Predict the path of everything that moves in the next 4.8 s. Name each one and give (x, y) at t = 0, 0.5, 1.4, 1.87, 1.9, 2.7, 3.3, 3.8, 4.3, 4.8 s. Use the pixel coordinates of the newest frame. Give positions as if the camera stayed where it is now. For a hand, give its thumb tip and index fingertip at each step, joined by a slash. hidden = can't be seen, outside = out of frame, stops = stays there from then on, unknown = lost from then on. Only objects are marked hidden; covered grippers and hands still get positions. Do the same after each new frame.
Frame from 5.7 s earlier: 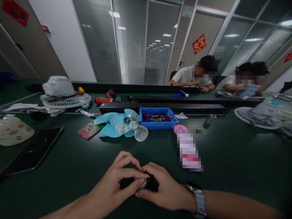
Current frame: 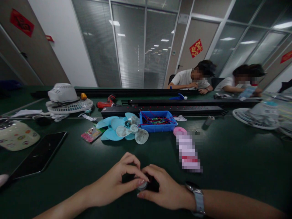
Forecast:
left hand: (142, 182)/(147, 183) (144, 180)/(141, 182) (142, 181)/(149, 176) (145, 182)/(149, 180) (145, 182)/(148, 179) (147, 178)/(137, 177) (143, 182)/(148, 165) (146, 180)/(140, 175) (145, 183)/(149, 172) (145, 180)/(141, 179)

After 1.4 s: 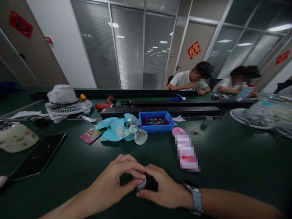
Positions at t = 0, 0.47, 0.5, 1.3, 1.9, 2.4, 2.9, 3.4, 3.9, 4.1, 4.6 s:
left hand: (140, 181)/(148, 176) (143, 181)/(148, 179) (143, 181)/(147, 179) (146, 177)/(136, 177) (142, 181)/(147, 164) (145, 179)/(139, 174) (144, 182)/(147, 171) (144, 179)/(140, 179) (142, 183)/(147, 163) (141, 181)/(147, 168) (137, 172)/(134, 173)

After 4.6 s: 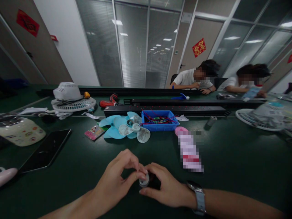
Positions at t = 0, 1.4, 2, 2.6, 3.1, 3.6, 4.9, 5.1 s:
left hand: (141, 170)/(138, 171) (145, 179)/(145, 177) (144, 177)/(145, 173) (145, 179)/(146, 165) (147, 178)/(138, 172) (147, 179)/(138, 171) (146, 180)/(145, 166) (147, 179)/(142, 167)

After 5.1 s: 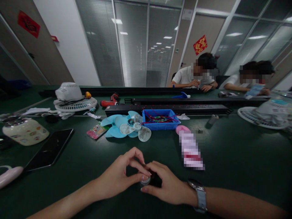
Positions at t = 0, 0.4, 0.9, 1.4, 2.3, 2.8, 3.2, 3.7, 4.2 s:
left hand: (148, 177)/(143, 165) (147, 175)/(141, 170) (146, 175)/(146, 166) (150, 178)/(141, 171) (148, 185)/(146, 158) (147, 185)/(146, 160) (147, 185)/(137, 164) (146, 183)/(135, 163) (148, 177)/(144, 158)

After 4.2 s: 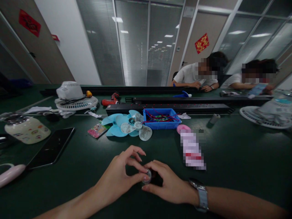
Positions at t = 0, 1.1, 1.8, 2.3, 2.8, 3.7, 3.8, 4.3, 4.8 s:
left hand: (150, 177)/(145, 157) (147, 175)/(148, 149) (149, 177)/(146, 151) (147, 178)/(150, 163) (147, 179)/(151, 161) (147, 177)/(150, 151) (148, 180)/(150, 151) (148, 178)/(149, 152) (148, 180)/(150, 147)

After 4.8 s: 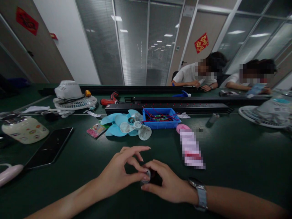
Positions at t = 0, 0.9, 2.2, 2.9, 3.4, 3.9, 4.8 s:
left hand: (147, 179)/(149, 147) (147, 176)/(147, 144) (143, 178)/(150, 168) (147, 178)/(149, 167) (146, 176)/(148, 169) (147, 177)/(147, 170) (144, 177)/(151, 168)

